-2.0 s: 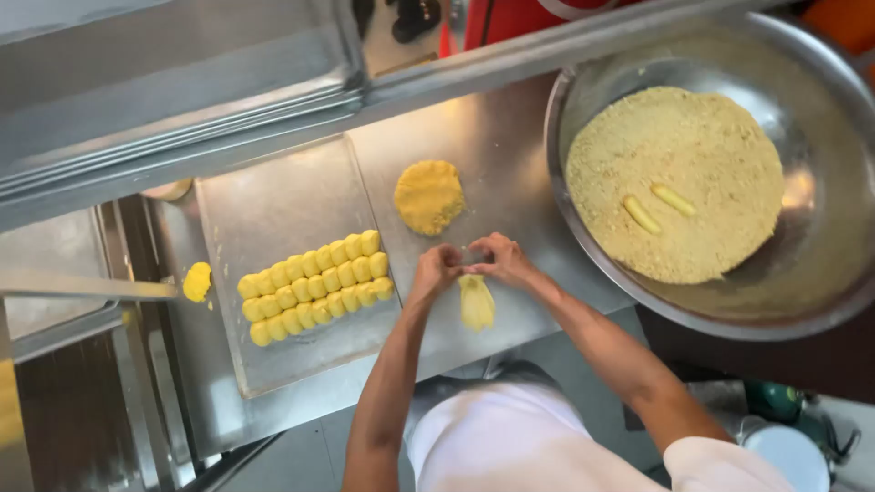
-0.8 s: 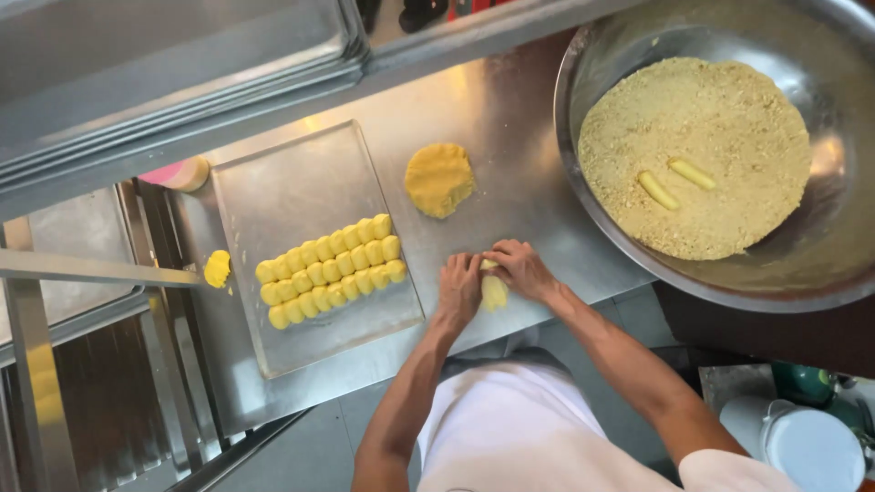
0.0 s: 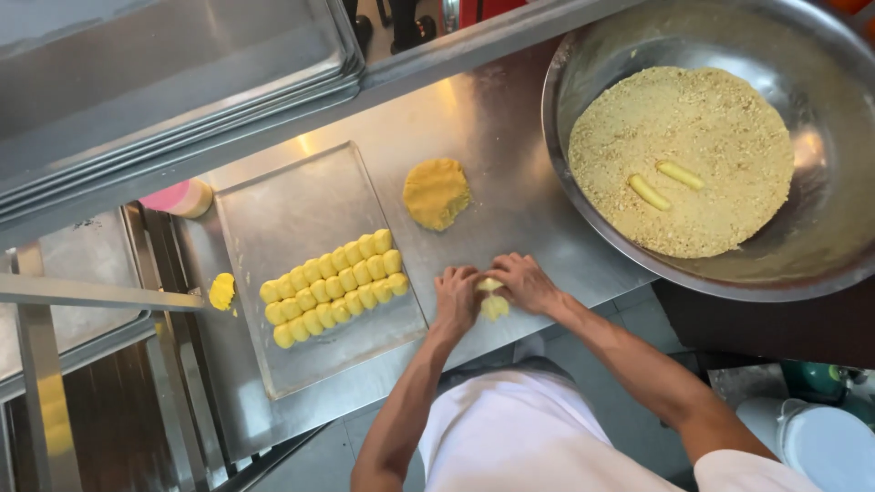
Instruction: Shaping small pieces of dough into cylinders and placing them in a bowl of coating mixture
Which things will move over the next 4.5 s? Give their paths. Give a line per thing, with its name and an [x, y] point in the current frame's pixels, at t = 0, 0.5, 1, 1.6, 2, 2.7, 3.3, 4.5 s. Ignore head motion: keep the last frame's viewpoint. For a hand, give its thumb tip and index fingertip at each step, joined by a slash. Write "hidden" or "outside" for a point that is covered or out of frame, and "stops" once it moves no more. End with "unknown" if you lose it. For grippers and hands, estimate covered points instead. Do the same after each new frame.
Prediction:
pale yellow dough piece: [492, 295] [495, 310] [501, 327] [498, 252] [495, 265] [597, 212] [614, 181] [614, 181]
pale yellow dough piece: [269, 291] [269, 291] [269, 291] [269, 291] [269, 291] [269, 291] [274, 277] [466, 282]
left hand: [487, 298]/[487, 283] [491, 332]/[490, 303] [494, 338]/[495, 319] [376, 314]/[364, 292] [416, 322]/[409, 294] [547, 233]/[522, 190] [273, 274]/[266, 258] [469, 305]/[462, 284]
right hand: [495, 295]/[491, 279] [502, 323]/[495, 304] [505, 329]/[501, 314] [457, 221]/[481, 192] [443, 287]/[460, 254] [600, 205]/[612, 181] [528, 227]/[535, 213] [411, 242]/[420, 233]

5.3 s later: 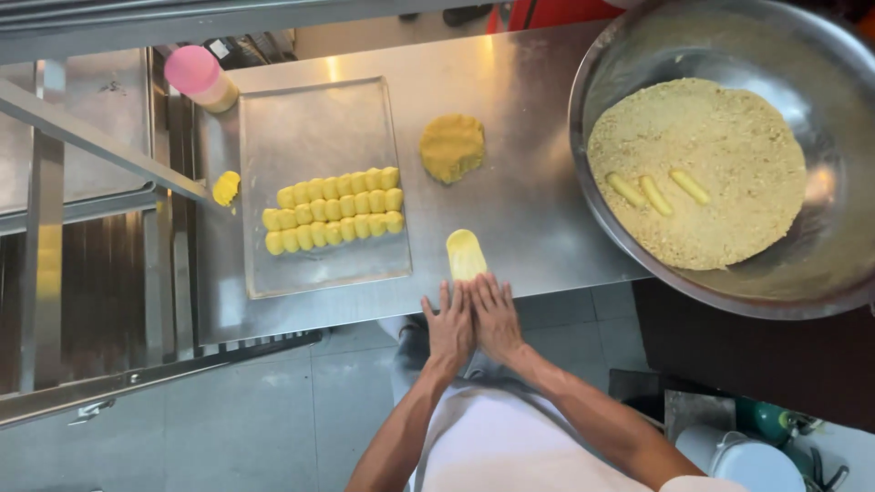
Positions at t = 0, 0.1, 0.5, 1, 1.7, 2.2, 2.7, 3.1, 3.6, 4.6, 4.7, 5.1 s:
pinch of golden filling: hidden hidden hidden [443, 168] [462, 215] [460, 238] [462, 242] [457, 238] [458, 236] [461, 236] [460, 238] [464, 249]
left hand: [466, 317]/[468, 287] [464, 320]/[466, 290] [410, 286]/[419, 269] [412, 277]/[420, 261] [425, 286]/[428, 266] [455, 247]/[454, 233] [460, 250]/[459, 234] [440, 249]/[439, 228] [458, 249]/[455, 232] [459, 245]/[459, 228] [455, 243]/[454, 237] [444, 257]/[449, 244]
right hand: [478, 313]/[471, 286] [477, 319]/[469, 289] [429, 173]/[430, 159] [441, 175]/[442, 165] [463, 225]/[465, 209] [463, 247]/[460, 232] [482, 241]/[479, 236] [471, 204]/[468, 201] [458, 241]/[454, 224] [459, 245]/[459, 228] [461, 242]/[463, 235] [491, 252]/[483, 240]

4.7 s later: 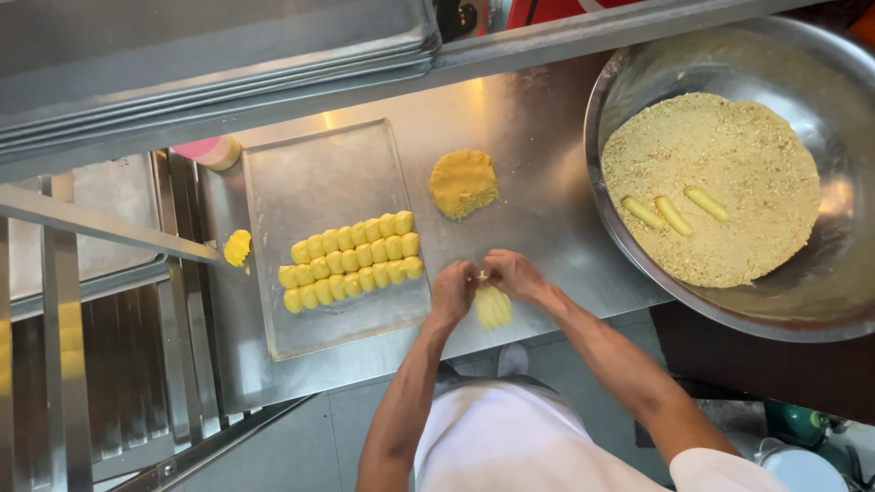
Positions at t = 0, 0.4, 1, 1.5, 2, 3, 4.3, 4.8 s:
pale yellow dough piece: [491, 301] [492, 303] [489, 301] [494, 300] [498, 306] [497, 310] [524, 289] [517, 260]
left hand: [478, 282]/[477, 276] [470, 299]/[473, 286] [488, 293]/[490, 277] [465, 273]/[462, 262] [495, 297]/[496, 282] [491, 326]/[489, 311] [435, 280]/[427, 249] [423, 305]/[414, 272]
right hand: [485, 283]/[487, 276] [516, 290]/[507, 278] [498, 300]/[488, 292] [465, 232]/[461, 232] [499, 298]/[493, 281] [509, 317]/[506, 307] [490, 308]/[512, 274] [485, 261]/[505, 232]

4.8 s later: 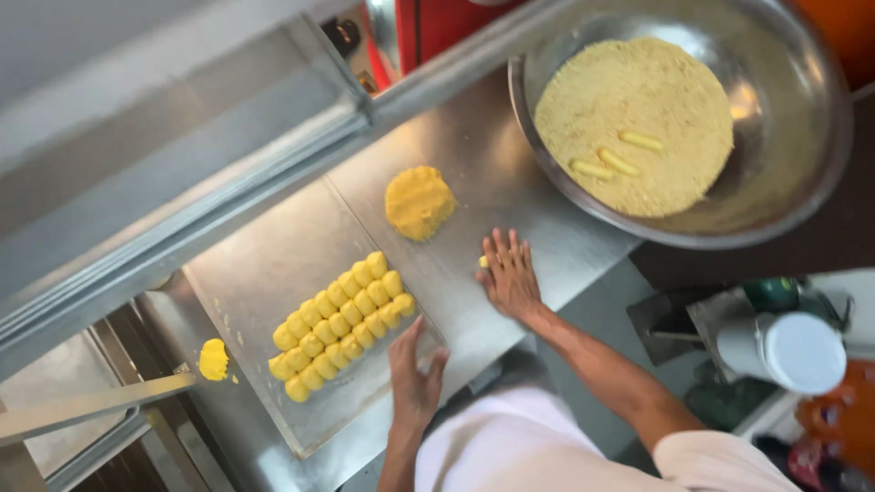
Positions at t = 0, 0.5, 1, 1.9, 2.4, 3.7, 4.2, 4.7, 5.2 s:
pale yellow dough piece: [503, 260] [491, 235] [505, 278] [651, 105] [644, 113] stops
pale yellow dough piece: [280, 366] [280, 366] [280, 366] [280, 366] [258, 398] [490, 268] [489, 287] [490, 266] [494, 280]
left hand: [444, 349]/[422, 321] [428, 369]/[407, 340] [498, 300]/[498, 279] [480, 331]/[445, 319] [268, 403]/[256, 395] [495, 264]/[482, 251] [497, 306]/[485, 288] [505, 289]/[505, 284] [532, 342]/[519, 308]
right hand: [478, 276]/[486, 241] [467, 218]/[472, 193] [531, 330]/[536, 300] [716, 95]/[725, 62] [641, 230]/[648, 222] [505, 254]/[514, 258] [448, 256]/[448, 236] [516, 286]/[510, 285] [540, 333]/[526, 307]

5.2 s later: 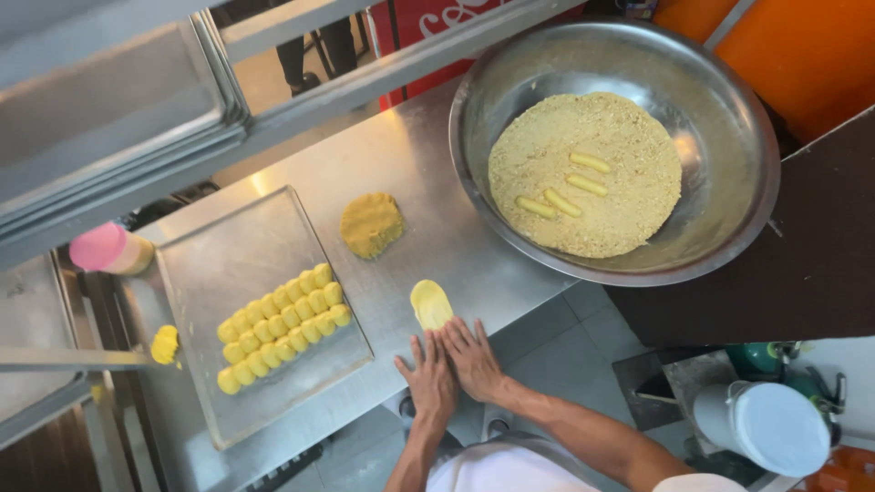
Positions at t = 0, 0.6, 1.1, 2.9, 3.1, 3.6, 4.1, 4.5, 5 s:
pinch of golden filling: hidden hidden [388, 230] [401, 233] [433, 243] [427, 295] [428, 287] [427, 293] hidden
left hand: [450, 368]/[438, 333] [370, 359]/[372, 347] [385, 371]/[383, 354] [368, 412]/[373, 386] [358, 393]/[368, 369] [411, 319]/[412, 298] [424, 294]/[424, 290] [411, 305]/[411, 295] [435, 303]/[431, 293]
right hand: [450, 358]/[440, 331] [390, 257]/[387, 241] [393, 237]/[390, 219] [406, 237]/[407, 240] [428, 255]/[430, 240] [427, 301]/[425, 288] [434, 292]/[431, 287] [446, 294]/[444, 284] [434, 296]/[432, 291]

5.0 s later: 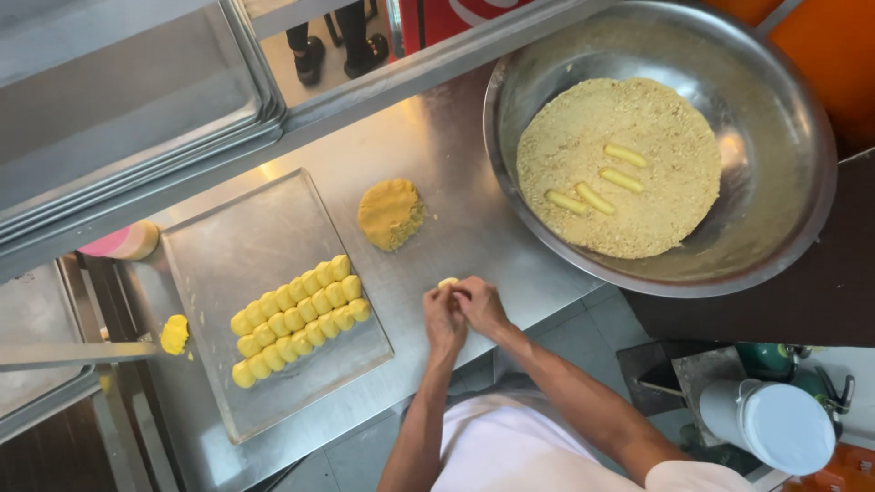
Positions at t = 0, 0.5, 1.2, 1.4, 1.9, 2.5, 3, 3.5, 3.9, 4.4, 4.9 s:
pale yellow dough piece: [450, 291] [452, 318] [455, 313] [456, 315] [459, 306] [463, 315] [465, 344] [469, 343] [481, 316] [446, 250] [471, 302]
left hand: [456, 304]/[452, 293] [422, 315]/[420, 306] [450, 310]/[448, 289] [445, 311]/[446, 291] [445, 296]/[447, 280] [456, 333]/[454, 318] [464, 359]/[459, 333] [463, 353]/[463, 339] [445, 346]/[428, 314] [369, 401]/[355, 376] [456, 318]/[456, 304]
right hand: [456, 298]/[454, 292] [398, 264]/[404, 253] [455, 310]/[450, 293] [454, 307]/[449, 290] [453, 292]/[448, 276] [469, 326]/[468, 313] [479, 353]/[468, 338] [482, 349]/[472, 335] [470, 355]/[471, 321] [413, 230]/[427, 198] [477, 331]/[491, 297]

